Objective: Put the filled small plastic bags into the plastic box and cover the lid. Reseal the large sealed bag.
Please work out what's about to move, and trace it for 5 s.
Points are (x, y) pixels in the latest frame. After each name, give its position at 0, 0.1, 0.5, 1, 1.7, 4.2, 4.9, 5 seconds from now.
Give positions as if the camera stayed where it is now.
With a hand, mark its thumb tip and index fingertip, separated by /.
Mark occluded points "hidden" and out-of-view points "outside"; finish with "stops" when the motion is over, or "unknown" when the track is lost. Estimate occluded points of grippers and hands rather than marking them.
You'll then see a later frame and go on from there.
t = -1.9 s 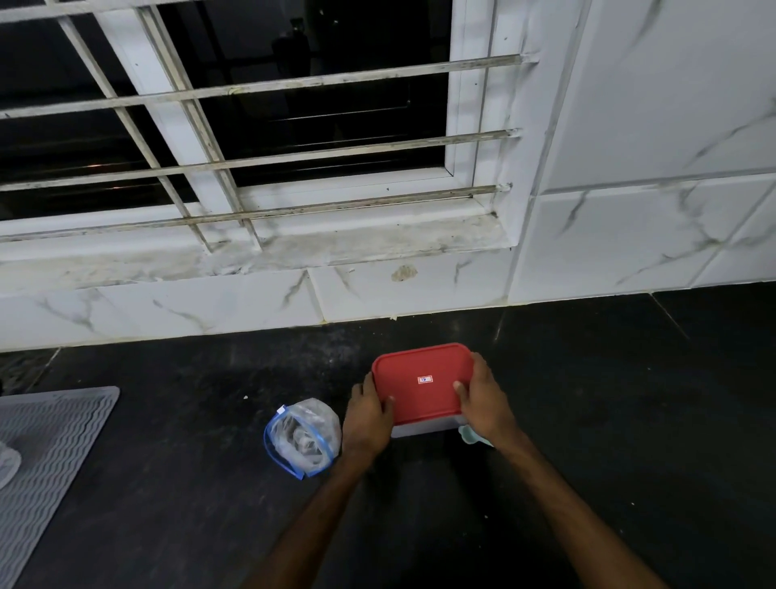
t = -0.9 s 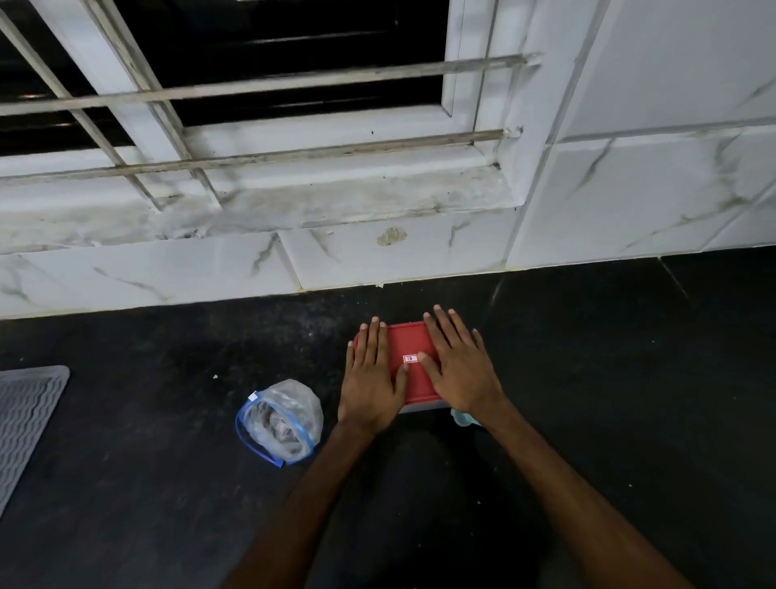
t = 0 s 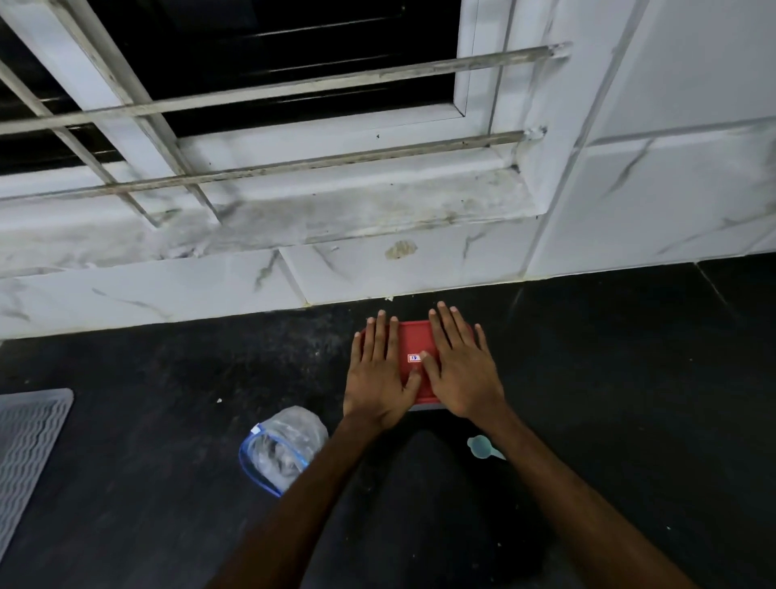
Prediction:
plastic box with red lid: (415, 363) (414, 363) (412, 368) (412, 366) (413, 379) stops
clear zip bag with blue seal: (284, 447) (284, 447) (284, 447) (284, 447) (295, 450) (256, 447) (271, 430) (270, 426)
small light blue scoop: (486, 449) (486, 449) (486, 449) (486, 449) (493, 414) (447, 368) stops
left hand: (416, 363)/(390, 318) (417, 363)/(390, 317) (412, 363)/(382, 321) (417, 365)/(375, 319) (281, 410)/(260, 372) (248, 446)/(240, 412) (236, 445)/(241, 447) (214, 437)/(206, 451)
right hand: (425, 352)/(438, 311) (425, 352)/(438, 311) (422, 355)/(431, 313) (420, 350)/(430, 309) (483, 421)/(490, 421) (245, 482)/(236, 453) (298, 451)/(289, 440) (320, 432)/(312, 431)

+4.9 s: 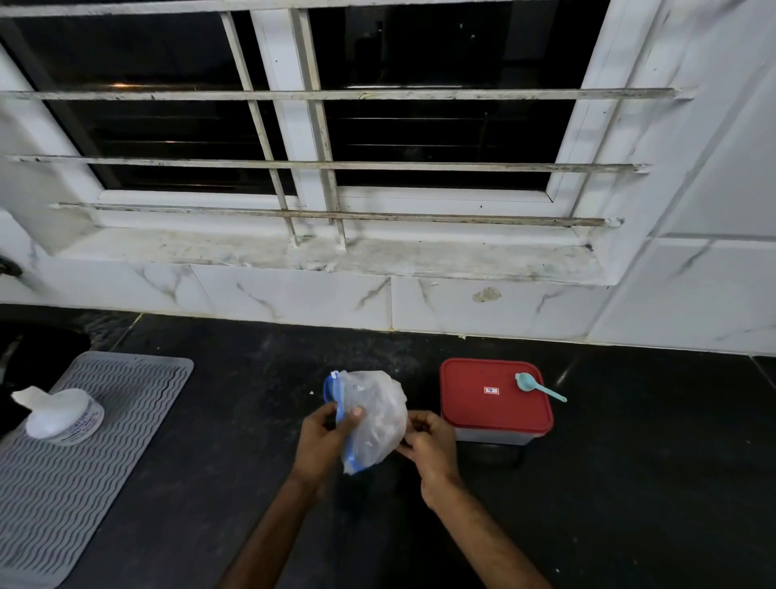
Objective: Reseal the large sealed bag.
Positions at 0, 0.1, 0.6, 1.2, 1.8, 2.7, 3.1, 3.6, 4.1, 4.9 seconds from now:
clear zip bag with blue seal: (367, 419) (368, 415) (372, 403) (352, 420) (354, 418) (364, 384) (362, 388) (357, 401) (356, 388) (359, 394)
left hand: (361, 414)/(358, 419) (342, 405)/(335, 415) (338, 396)/(337, 396) (316, 389)/(320, 380) (331, 382)/(341, 377) (327, 398)/(298, 386) (295, 389)/(298, 387) (304, 383)/(311, 381) (299, 382)/(313, 369) (337, 413)/(327, 395)
right hand: (402, 433)/(397, 422) (419, 422)/(415, 419) (397, 426)/(395, 434) (391, 417)/(383, 403) (374, 431)/(370, 421) (419, 396)/(415, 395) (426, 391)/(422, 392) (431, 392)/(427, 396) (418, 400)/(424, 393) (407, 415)/(413, 408)

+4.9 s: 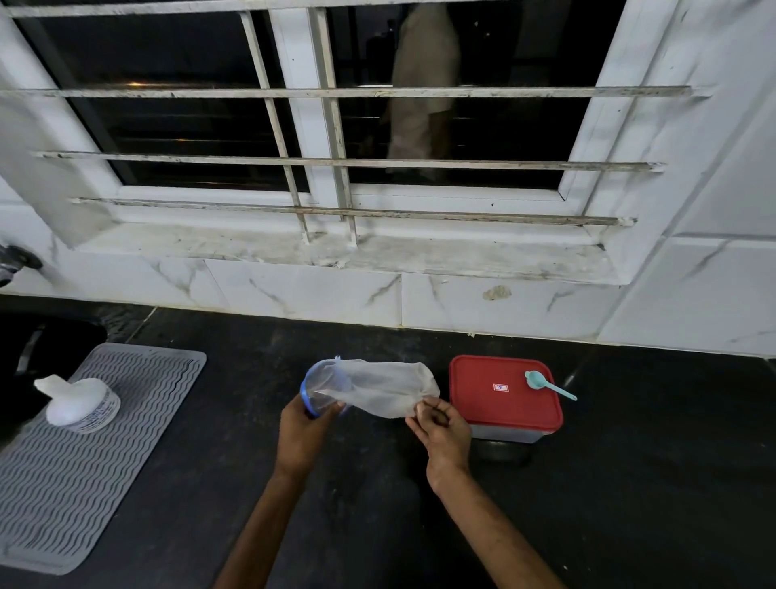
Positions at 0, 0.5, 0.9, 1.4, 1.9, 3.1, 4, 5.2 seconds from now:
clear zip bag with blue seal: (370, 387) (373, 375) (369, 385) (362, 390) (361, 392) (376, 401) (362, 406) (389, 441)
left hand: (348, 406)/(339, 388) (307, 400)/(313, 399) (307, 375)/(318, 378) (298, 369)/(307, 370) (300, 366)/(316, 369) (334, 400)/(325, 376) (300, 380)/(303, 366) (393, 392)/(393, 388)
right hand: (417, 409)/(423, 402) (434, 399)/(435, 384) (431, 398)/(430, 378) (418, 420)/(417, 403) (423, 422)/(420, 406) (407, 369)/(402, 377) (418, 367)/(411, 370) (408, 381)/(402, 383)

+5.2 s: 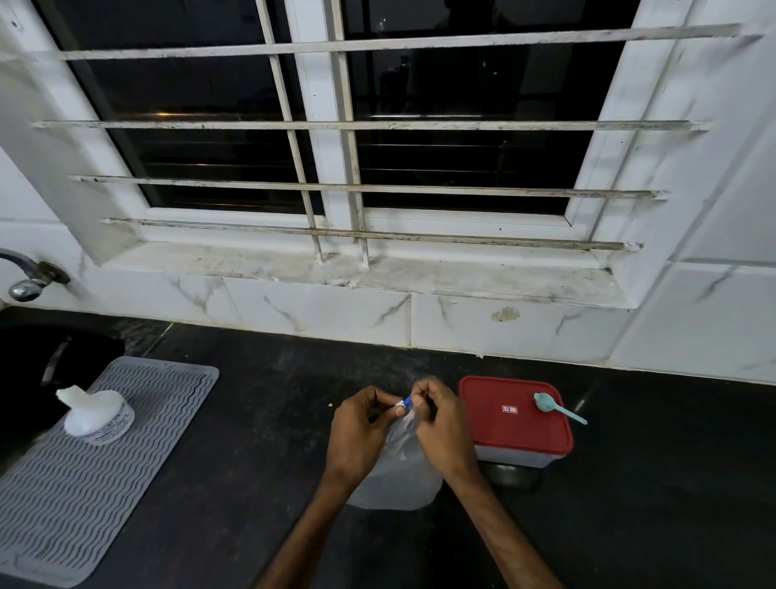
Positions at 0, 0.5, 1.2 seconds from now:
clear zip bag with blue seal: (398, 459) (407, 448) (387, 408)
left hand: (403, 409)/(403, 405) (403, 412)/(401, 410) (350, 402)/(345, 399)
right hand: (417, 399)/(411, 401) (419, 389)/(421, 398) (421, 359)/(426, 358)

